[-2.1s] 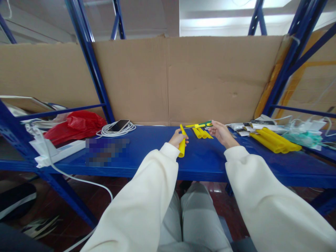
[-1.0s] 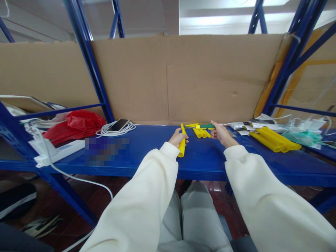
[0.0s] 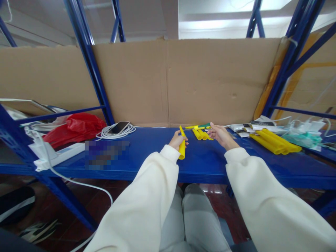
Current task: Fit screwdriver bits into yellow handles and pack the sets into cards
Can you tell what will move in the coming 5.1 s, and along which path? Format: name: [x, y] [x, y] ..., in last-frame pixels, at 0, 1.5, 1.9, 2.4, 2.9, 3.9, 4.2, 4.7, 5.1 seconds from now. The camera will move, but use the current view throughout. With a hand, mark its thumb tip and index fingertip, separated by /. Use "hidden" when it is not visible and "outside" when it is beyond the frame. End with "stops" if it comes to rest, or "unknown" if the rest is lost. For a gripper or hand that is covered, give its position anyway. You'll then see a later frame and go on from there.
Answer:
green and yellow screwdriver: [201, 127] [197, 141] stops
yellow T-shaped scraper handle: [182, 146] [180, 142] [180, 142] [182, 144] [185, 144] [180, 140] [180, 138] [172, 133] [174, 131]
black and white packaging card: hidden hidden hidden hidden [220, 129] [200, 120] [194, 120] [192, 127] [187, 131]
left hand: [185, 138]/[182, 131] [182, 137]/[178, 129] [183, 136]/[178, 129] [184, 137]/[180, 130] [187, 138]/[183, 130] [180, 133]/[175, 128] [178, 130]/[175, 128] [166, 128]/[164, 126] [175, 129]/[174, 126]
right hand: [208, 121]/[210, 127] [203, 137]/[204, 139] [219, 134]/[217, 134] [217, 126]/[218, 123] [217, 127]/[218, 126] [202, 125]/[207, 123] [198, 127]/[203, 125] [196, 128]/[200, 128] [192, 132]/[198, 132]

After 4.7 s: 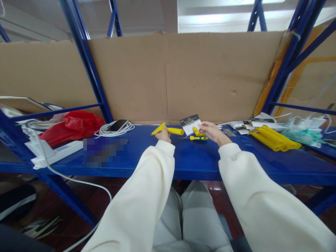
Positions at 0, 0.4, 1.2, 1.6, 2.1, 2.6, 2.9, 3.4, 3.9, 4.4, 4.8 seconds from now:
yellow T-shaped scraper handle: [171, 131] [173, 129] [195, 140] [198, 142] [200, 141] [201, 141] [200, 141] [200, 141] [199, 140] [202, 143] [199, 138]
black and white packaging card: [191, 125] [186, 128] stops
left hand: [165, 126]/[163, 124] [174, 127]/[173, 123] [179, 122]/[182, 123] [174, 118]/[182, 125] [185, 126]/[184, 126] [184, 128]/[182, 122] [183, 130]/[183, 123] [185, 130]/[185, 124] [184, 130]/[182, 123] [184, 131]/[183, 125] [181, 125]/[180, 123]
right hand: [195, 125]/[199, 125] [191, 130]/[197, 130] [192, 127]/[199, 128] [193, 127]/[199, 128] [194, 127]/[199, 127] [193, 131]/[195, 126] [193, 130]/[196, 126] [194, 129]/[197, 125] [190, 131]/[194, 129] [189, 138]/[186, 135] [193, 135]/[185, 133]

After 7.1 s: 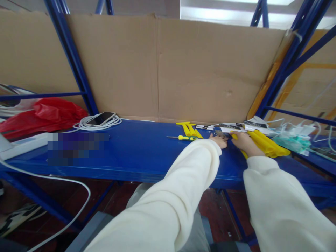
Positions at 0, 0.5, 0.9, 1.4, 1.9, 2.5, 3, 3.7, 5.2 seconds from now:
yellow T-shaped scraper handle: [241, 146] [241, 146] [242, 149] [246, 148] hidden hidden [248, 148] stops
yellow T-shaped scraper handle: [186, 130] [186, 130] [186, 130] [186, 130] [186, 130] [186, 130] [186, 130] [185, 129] [177, 128]
left hand: [227, 141]/[229, 139] [223, 141]/[226, 140] [220, 141]/[221, 139] [221, 142]/[221, 138] [221, 142]/[220, 139] [217, 143]/[219, 137] [176, 135]/[179, 132] [177, 134]/[182, 133] [185, 140]/[184, 124]
right hand: [233, 138]/[228, 132] [233, 139]/[228, 133] [233, 143]/[228, 139] [238, 143]/[230, 140] [237, 144]/[230, 139] [238, 140]/[233, 139] [212, 131]/[209, 129] [185, 132]/[190, 133] [177, 133]/[184, 132]

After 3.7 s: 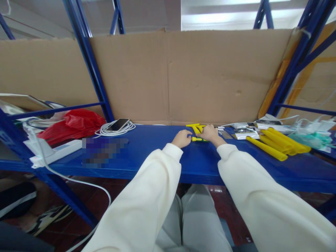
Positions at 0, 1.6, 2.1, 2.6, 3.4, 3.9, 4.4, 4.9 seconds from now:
yellow T-shaped scraper handle: [196, 130] [190, 130] [194, 127] [199, 131] [189, 132] [185, 138] stops
left hand: [189, 136]/[193, 134] [197, 141]/[194, 125] [198, 138]/[198, 125] [197, 139]/[201, 128] [184, 137]/[188, 131] [193, 138]/[192, 133] [195, 139]/[193, 134] [195, 140]/[194, 135]
right hand: [196, 134]/[201, 134] [189, 135]/[196, 133] [196, 126]/[198, 126] [213, 123]/[211, 122] [201, 128]/[202, 128] [218, 129]/[217, 130] unknown

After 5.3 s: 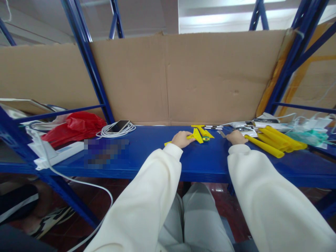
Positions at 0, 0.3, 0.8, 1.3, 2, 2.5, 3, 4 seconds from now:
thin metal blade: [223, 134] [226, 128] [194, 132] [196, 131] [197, 131] [199, 137] [206, 137] [205, 137]
left hand: [195, 139]/[193, 135] [195, 139]/[193, 135] [193, 138]/[191, 133] [191, 137]/[190, 132] [191, 136]/[193, 130] [195, 139]/[198, 135] [199, 140]/[203, 135] [198, 139]/[202, 135]
right hand: [223, 135]/[229, 134] [223, 129]/[223, 130] [200, 133]/[204, 135] [201, 137]/[202, 140] [198, 138]/[202, 141] [199, 135]/[205, 137] [199, 128]/[205, 132] [199, 129]/[204, 134]

